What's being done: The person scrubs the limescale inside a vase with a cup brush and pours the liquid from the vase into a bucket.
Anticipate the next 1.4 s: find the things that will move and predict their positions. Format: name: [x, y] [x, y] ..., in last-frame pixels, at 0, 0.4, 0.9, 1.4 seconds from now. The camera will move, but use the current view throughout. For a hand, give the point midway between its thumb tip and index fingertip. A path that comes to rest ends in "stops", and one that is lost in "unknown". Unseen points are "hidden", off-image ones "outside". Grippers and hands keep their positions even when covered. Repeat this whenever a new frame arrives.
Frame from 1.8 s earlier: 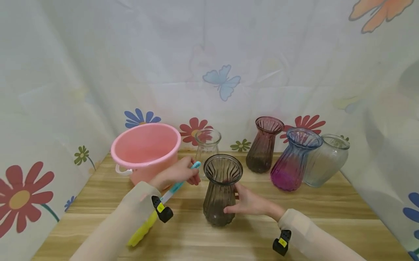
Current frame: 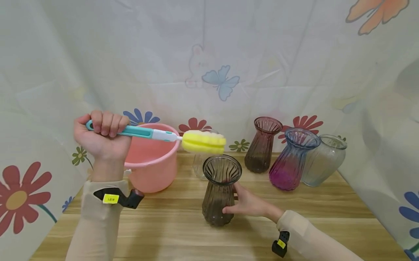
yellow sponge cup brush with teal handle: [161, 136] [181, 146] [199, 143] [209, 146]
left hand: [104, 123] [134, 115] [173, 102] [198, 102]

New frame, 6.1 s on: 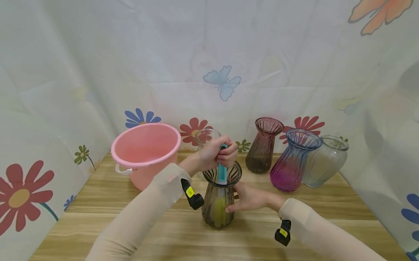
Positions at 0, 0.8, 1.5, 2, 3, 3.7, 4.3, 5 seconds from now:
yellow sponge cup brush with teal handle: [222, 183] [220, 159] [221, 181] [221, 183] [219, 161] [222, 184] [224, 182] [222, 165]
left hand: [229, 148] [224, 119] [225, 145] [226, 148] [223, 120] [229, 149] [231, 145] [228, 125]

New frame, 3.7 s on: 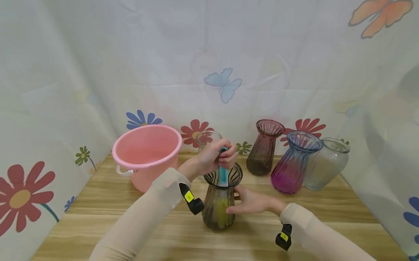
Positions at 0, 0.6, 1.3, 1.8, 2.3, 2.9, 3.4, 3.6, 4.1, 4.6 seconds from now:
yellow sponge cup brush with teal handle: [223, 186] [224, 184] [222, 167] [224, 185] [223, 186] [218, 162] [209, 151] [204, 146] [157, 135] [142, 163]
left hand: [230, 151] [232, 147] [229, 127] [232, 150] [230, 149] [217, 120] [198, 109] [187, 102] [99, 99] [119, 119]

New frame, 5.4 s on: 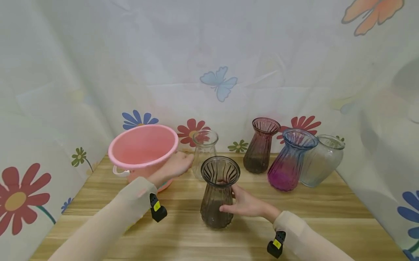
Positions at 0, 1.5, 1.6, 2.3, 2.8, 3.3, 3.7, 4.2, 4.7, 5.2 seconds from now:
smoky gray ribbed glass vase: [219, 194] [219, 194] [219, 193] [217, 193] [219, 172] [217, 141] [213, 127] [197, 120] [196, 122] [199, 128]
left hand: [195, 159] [201, 178] [201, 177] [131, 146] [116, 147] [118, 149] [118, 149] [118, 149] [118, 148] [116, 143]
right hand: [222, 192] [223, 189] [223, 189] [219, 188] [221, 169] [224, 143] [209, 128] [194, 120] [192, 124] [193, 129]

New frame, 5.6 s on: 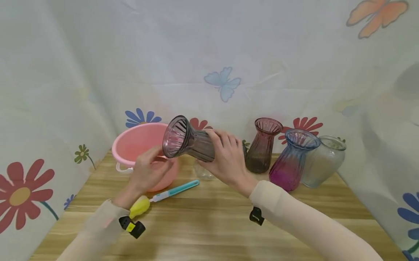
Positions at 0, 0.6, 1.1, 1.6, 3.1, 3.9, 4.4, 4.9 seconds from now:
smoky gray ribbed glass vase: [202, 145] [209, 176] [221, 179] [231, 173] [236, 147] stops
left hand: [177, 153] [210, 173] [224, 172] [233, 164] [220, 186] [221, 188] stops
right hand: [206, 146] [212, 174] [222, 174] [234, 172] [242, 146] [265, 143] [269, 135] [268, 138]

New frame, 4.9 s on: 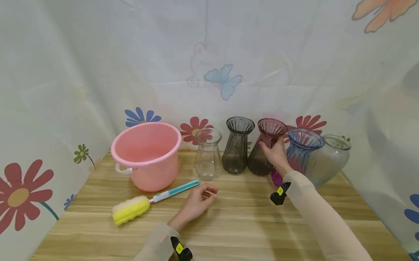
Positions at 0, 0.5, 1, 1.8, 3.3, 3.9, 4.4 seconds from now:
yellow sponge cup brush with teal handle: [156, 198] [156, 198] [156, 198] [156, 198] [155, 199] [156, 198] [159, 185]
dark red and gray ribbed glass vase: [266, 147] [265, 155] [258, 166] [230, 186] [221, 193] stops
left hand: [220, 191] [222, 191] [233, 182] [233, 179] [198, 184] [203, 177] [199, 148]
right hand: [270, 137] [269, 145] [260, 157] [232, 178] [227, 197] stops

